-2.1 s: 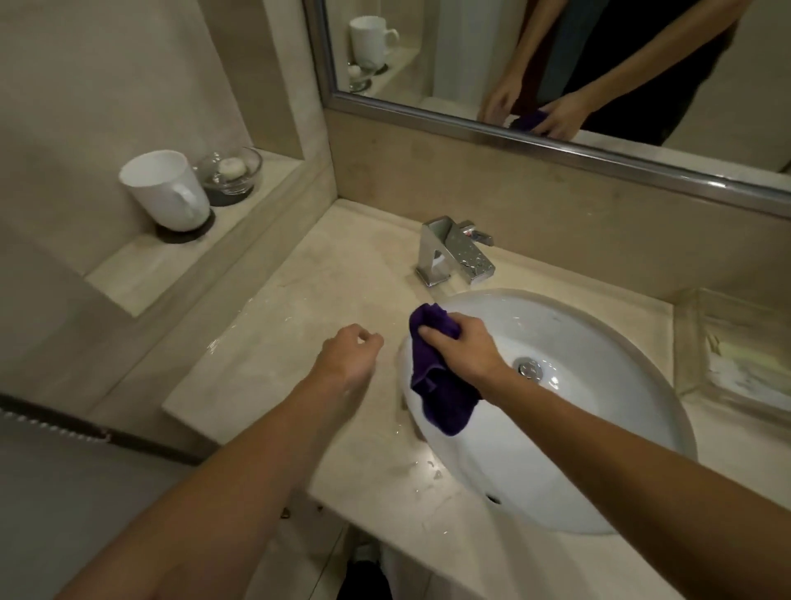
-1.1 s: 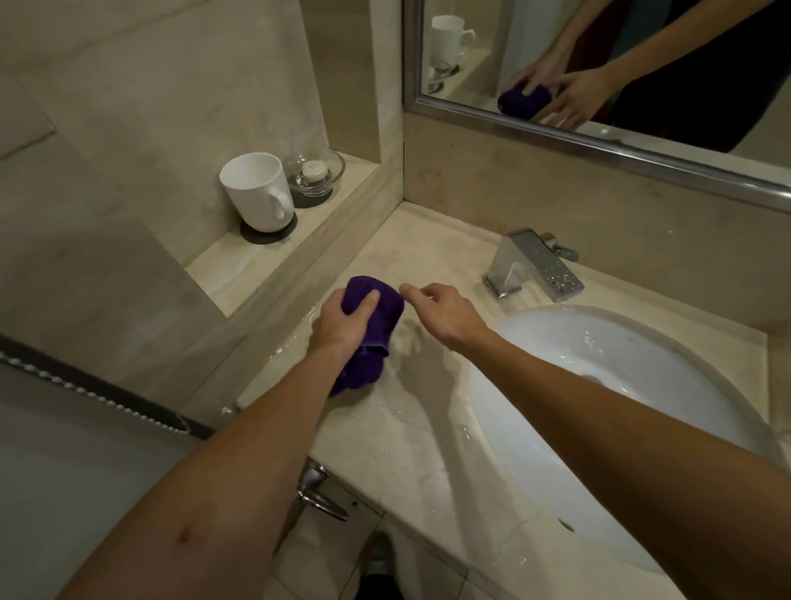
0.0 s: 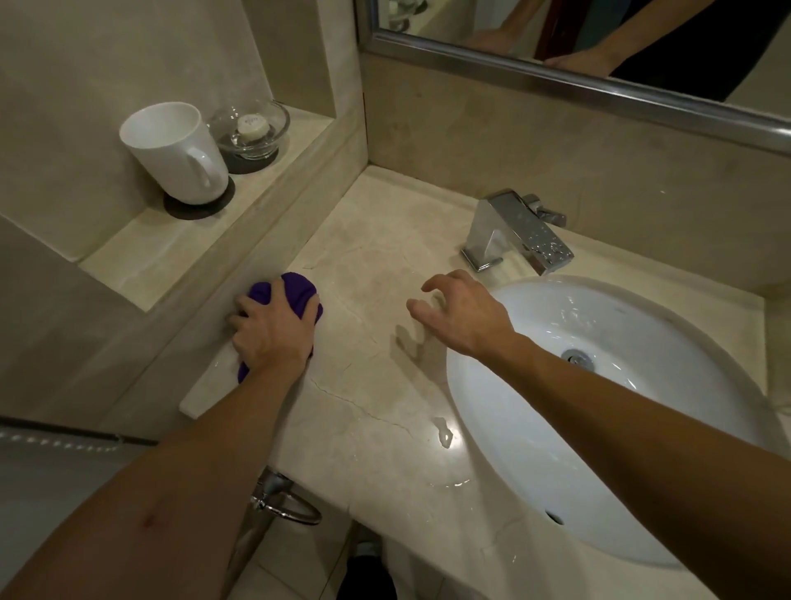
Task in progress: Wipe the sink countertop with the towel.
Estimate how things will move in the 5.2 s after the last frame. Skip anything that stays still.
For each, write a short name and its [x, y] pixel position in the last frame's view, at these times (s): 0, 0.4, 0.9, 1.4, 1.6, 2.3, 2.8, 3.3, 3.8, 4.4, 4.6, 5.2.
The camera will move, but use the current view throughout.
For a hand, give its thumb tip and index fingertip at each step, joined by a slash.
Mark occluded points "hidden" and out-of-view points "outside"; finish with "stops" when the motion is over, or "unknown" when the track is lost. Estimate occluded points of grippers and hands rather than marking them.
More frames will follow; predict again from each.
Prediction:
purple towel: [282, 315] [395, 274] [470, 342] [225, 390] [232, 371] [308, 278] [392, 297] [452, 375] [391, 440] [509, 453] [440, 513] [581, 498]
left hand: [315, 297]/[270, 283] [430, 261]/[398, 250] [504, 331]/[466, 312] [244, 367]/[188, 368] [257, 352]/[206, 354] [335, 264]/[294, 254] [421, 285]/[386, 271] [477, 365]/[433, 346] [419, 419]/[367, 406] [541, 441]/[479, 427] [472, 492]/[406, 487] [618, 482]/[549, 473]
right hand: [412, 300]/[424, 286] [488, 324]/[496, 312] [515, 343]/[524, 331] [418, 326]/[425, 313] [404, 317]/[410, 307] [445, 285]/[450, 281] [480, 316]/[486, 308] [528, 403]/[531, 378] [562, 453]/[560, 430] [678, 484]/[649, 446] [665, 485]/[642, 446] [694, 483]/[670, 455]

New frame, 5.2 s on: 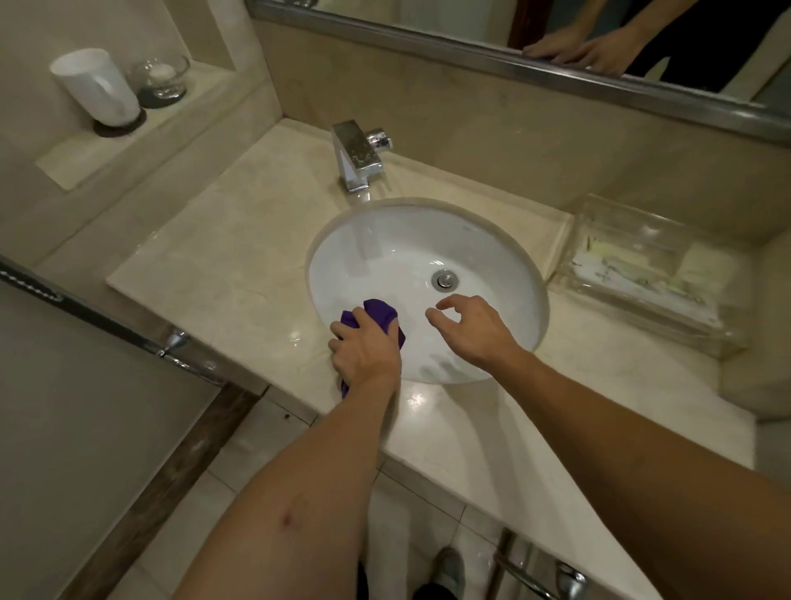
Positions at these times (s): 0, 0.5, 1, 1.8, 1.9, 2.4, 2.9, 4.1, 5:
purple towel: [372, 334] [486, 328] [599, 363] [588, 376] [545, 363] [534, 445] [455, 402] [260, 322] [287, 310]
left hand: [395, 321]/[354, 320] [494, 263]/[492, 288] [513, 283]/[487, 267] [476, 318]/[476, 306] [464, 305]/[464, 295] [421, 315]/[432, 304] [372, 293]/[386, 280] [297, 248]/[310, 240] [302, 247]/[313, 240]
right hand: [428, 308]/[438, 305] [497, 266]/[462, 286] [609, 310]/[598, 330] [567, 366]/[597, 366] [526, 358]/[557, 354] [535, 403]/[568, 414] [439, 389]/[469, 395] [248, 334]/[270, 298] [266, 314]/[297, 295]

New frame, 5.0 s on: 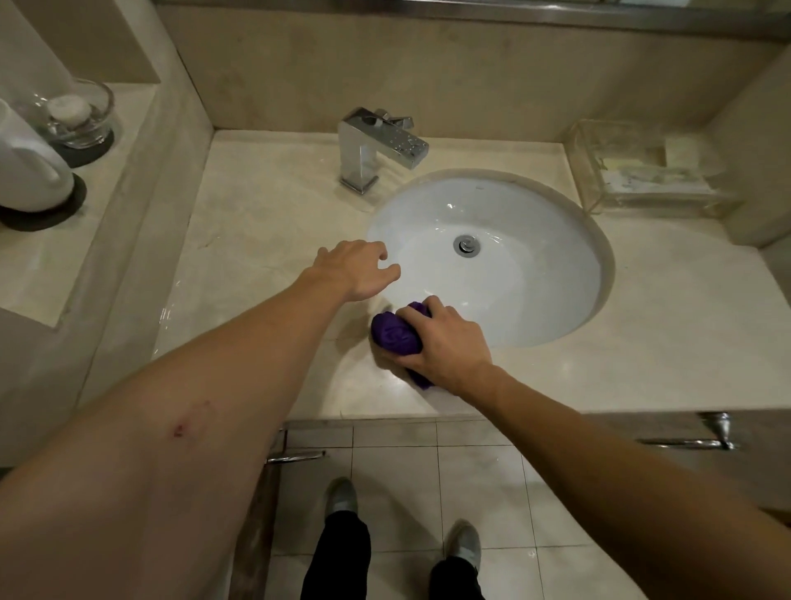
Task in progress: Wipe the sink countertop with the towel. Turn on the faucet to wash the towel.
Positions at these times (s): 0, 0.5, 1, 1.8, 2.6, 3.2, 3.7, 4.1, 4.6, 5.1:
purple towel: [403, 338] [416, 329] [421, 328] [476, 249] [450, 236] [444, 228] [437, 241] [430, 244] [440, 232] [443, 232]
left hand: [393, 264]/[381, 254] [375, 253]/[362, 248] [370, 251]/[359, 246] [439, 214]/[430, 205] [419, 216]/[411, 213] [401, 225]/[397, 225] [397, 238]/[391, 240] [394, 249]/[387, 249] [413, 239]/[409, 252] [396, 235]/[430, 245]
right hand: [386, 352]/[399, 318] [394, 319]/[406, 297] [400, 300]/[422, 299] [447, 222]/[457, 221] [437, 226]/[433, 205] [415, 100]/[395, 114] [436, 226]/[432, 234] [426, 258]/[423, 243] [451, 204]/[446, 208] [469, 207]/[452, 201]

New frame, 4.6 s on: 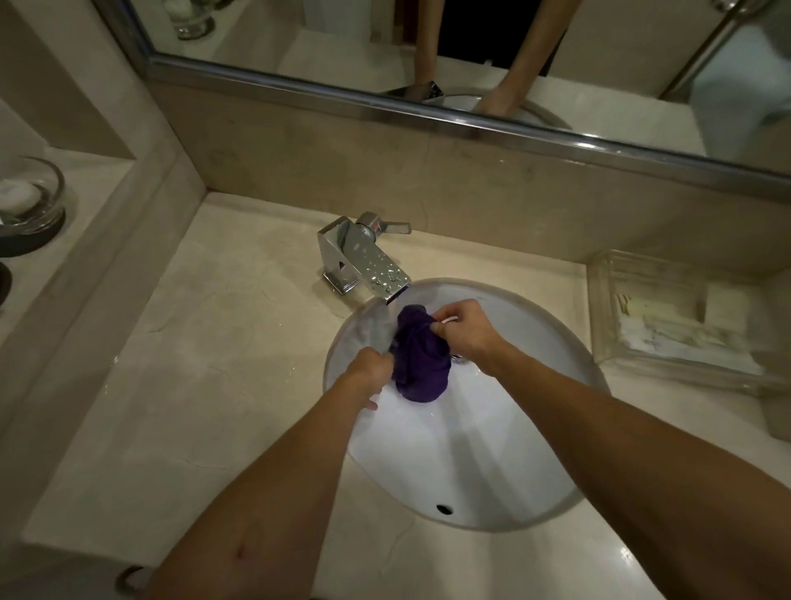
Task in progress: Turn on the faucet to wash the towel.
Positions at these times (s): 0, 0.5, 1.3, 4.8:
purple towel: [420, 354] [422, 357] [407, 368] [407, 372]
left hand: [387, 358]/[384, 364] [370, 348]/[409, 361] [376, 310]/[407, 326] unknown
right hand: [437, 326]/[430, 330] [455, 338]/[437, 328] [446, 337]/[442, 358] [396, 304]/[379, 321]

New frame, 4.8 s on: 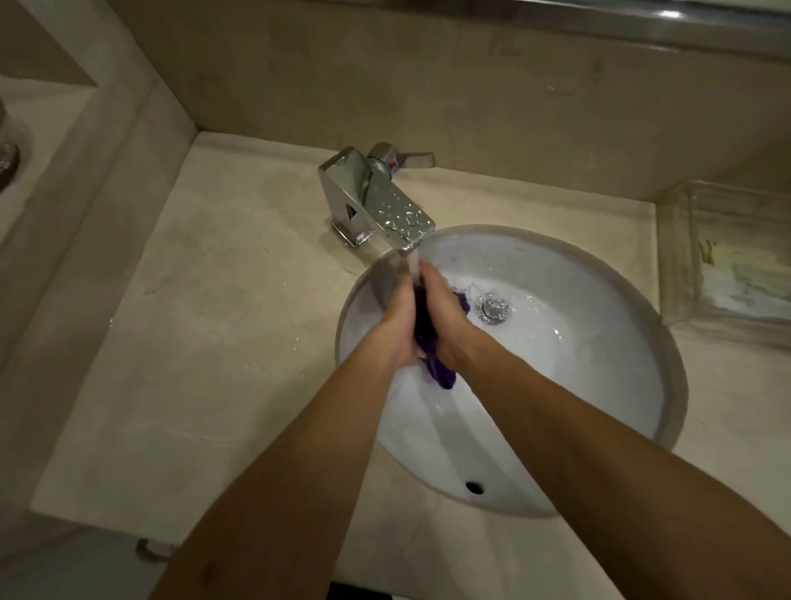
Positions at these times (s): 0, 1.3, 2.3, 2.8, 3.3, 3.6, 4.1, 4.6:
purple towel: [431, 336] [475, 349] [435, 351] [418, 348] [415, 353] [435, 343] [432, 318] [431, 326]
right hand: [418, 258]/[399, 278] [478, 305]/[459, 316] [430, 274]/[416, 290] [429, 278]/[396, 303] [427, 276]/[399, 299] [426, 282]/[435, 311] [454, 286]/[443, 296] [429, 289]/[416, 301]

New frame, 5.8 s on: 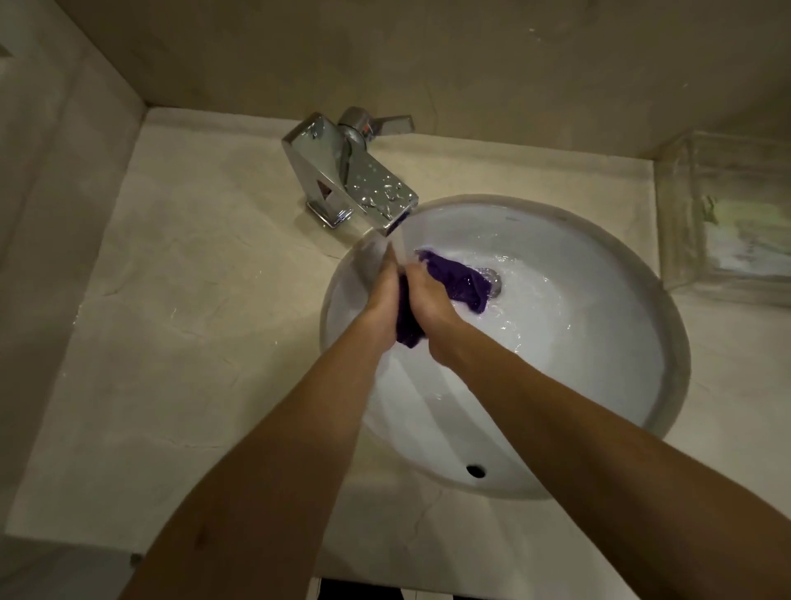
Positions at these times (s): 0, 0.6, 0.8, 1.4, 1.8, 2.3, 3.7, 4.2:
purple towel: [430, 294] [442, 284] [444, 283] [417, 305] [421, 304] [427, 298] [440, 309] [419, 317]
right hand: [413, 260]/[391, 281] [433, 267]/[433, 269] [448, 265]/[437, 266] [404, 273]/[405, 282] [406, 279]/[434, 289] [438, 228]/[431, 251] [482, 261]/[476, 307] [444, 258]/[407, 279]

